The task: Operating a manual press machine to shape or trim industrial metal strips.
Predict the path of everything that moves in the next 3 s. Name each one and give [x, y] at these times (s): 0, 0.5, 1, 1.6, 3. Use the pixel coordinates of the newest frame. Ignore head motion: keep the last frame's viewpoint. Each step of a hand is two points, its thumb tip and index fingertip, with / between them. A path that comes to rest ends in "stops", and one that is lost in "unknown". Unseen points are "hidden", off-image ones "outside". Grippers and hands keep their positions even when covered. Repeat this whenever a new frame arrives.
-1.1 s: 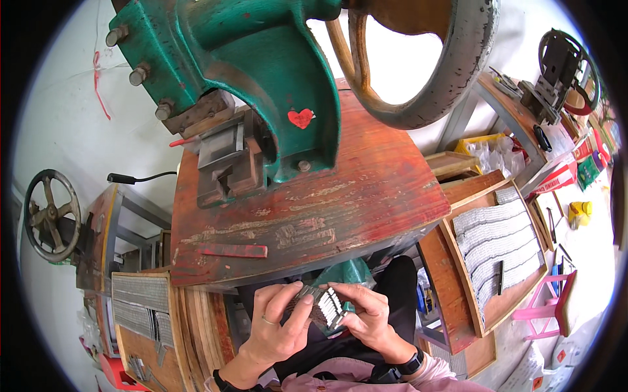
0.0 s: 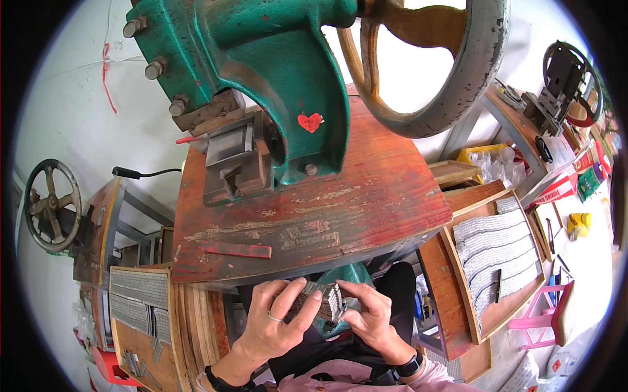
bundle of metal strips: [320, 302] [316, 254] [311, 231] [309, 230] [239, 137]
left hand: [304, 304]/[321, 294] [299, 268]/[315, 243] [299, 249]/[302, 210] [297, 248]/[298, 217] [218, 175]/[195, 149]
right hand: [331, 318]/[339, 281] [332, 272]/[350, 225] [323, 246]/[332, 192] [322, 244]/[333, 194] [258, 133]/[278, 91]

